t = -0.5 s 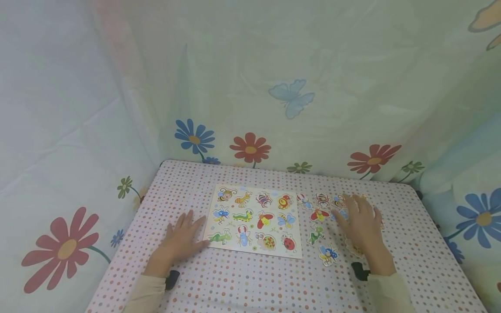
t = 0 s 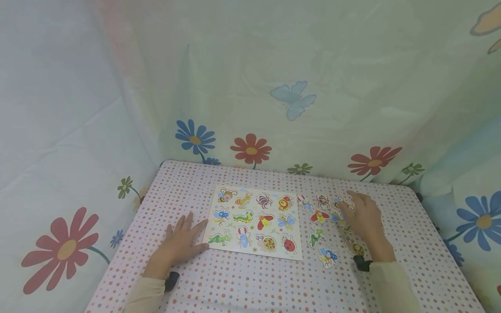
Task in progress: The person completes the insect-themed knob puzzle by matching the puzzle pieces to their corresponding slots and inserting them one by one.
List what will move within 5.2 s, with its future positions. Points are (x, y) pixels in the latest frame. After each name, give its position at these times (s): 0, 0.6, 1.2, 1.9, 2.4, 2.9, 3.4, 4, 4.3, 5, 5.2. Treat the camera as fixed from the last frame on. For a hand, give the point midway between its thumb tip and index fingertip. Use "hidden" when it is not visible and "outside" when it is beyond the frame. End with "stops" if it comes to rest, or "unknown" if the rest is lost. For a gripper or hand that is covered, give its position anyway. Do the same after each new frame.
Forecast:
striped bee puzzle piece: (337, 202) (337, 202) (337, 202) (339, 203) (339, 203) (335, 204) (314, 199) (283, 195) (265, 192) (225, 191) (223, 194)
right hand: (356, 198) (359, 193) (355, 199) (352, 204) (353, 204) (347, 200) (327, 196) (296, 192) (278, 190) (240, 189) (236, 191)

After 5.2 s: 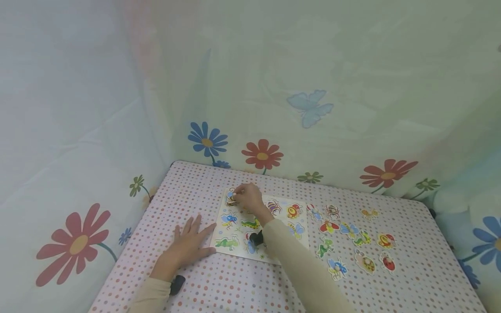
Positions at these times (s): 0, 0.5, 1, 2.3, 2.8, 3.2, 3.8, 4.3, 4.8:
right hand: (245, 195) (243, 199) (243, 199) (259, 188) (289, 192) (322, 194) (361, 192) (381, 195) (385, 204)

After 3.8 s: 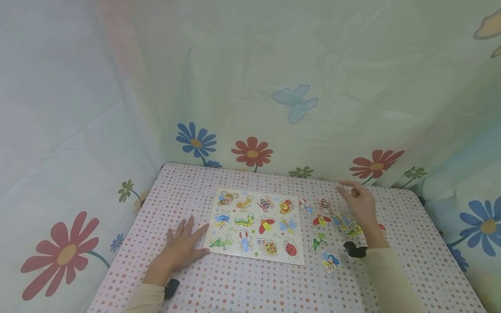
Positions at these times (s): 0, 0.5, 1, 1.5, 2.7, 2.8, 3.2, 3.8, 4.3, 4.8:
orange ant puzzle piece: (359, 204) (359, 204) (359, 204) (359, 203) (348, 198) (344, 197) (321, 195) (280, 197) (252, 198) (242, 203)
right hand: (350, 185) (370, 187) (376, 195) (375, 204) (361, 196) (356, 195) (334, 193) (293, 194) (264, 195) (254, 200)

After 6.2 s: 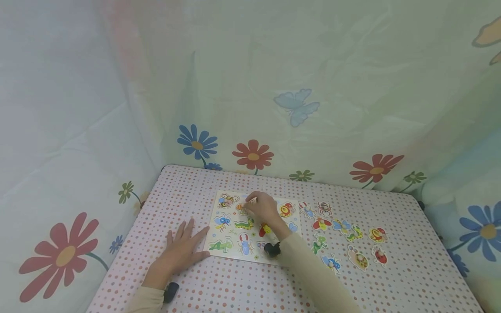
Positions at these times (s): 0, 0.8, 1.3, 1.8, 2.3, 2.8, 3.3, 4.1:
right hand: (257, 204) (283, 196) (308, 199) (335, 201) (341, 201) (338, 207) stops

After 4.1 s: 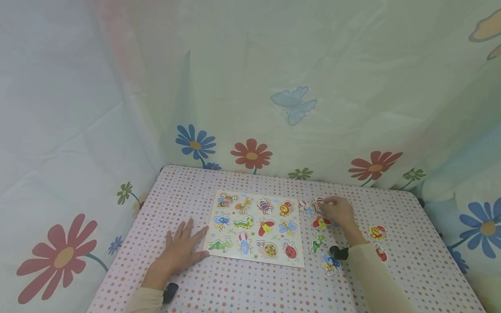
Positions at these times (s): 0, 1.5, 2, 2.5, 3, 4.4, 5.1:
striped spider puzzle piece: (319, 204) (273, 202) (265, 205) stops
right hand: (334, 204) (283, 202) (277, 204) (275, 205) (275, 206) (307, 201) (348, 209)

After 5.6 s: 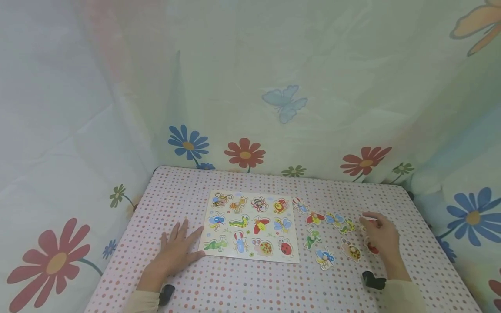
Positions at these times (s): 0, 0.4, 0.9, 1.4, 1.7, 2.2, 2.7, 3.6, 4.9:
round red and yellow bug puzzle piece: (370, 226) (370, 226) (369, 227) (370, 226) (367, 225) (344, 217) (321, 209) (286, 205) (279, 206)
right hand: (374, 216) (384, 224) (384, 226) (384, 227) (384, 223) (358, 215) (333, 207) (298, 203) (291, 205)

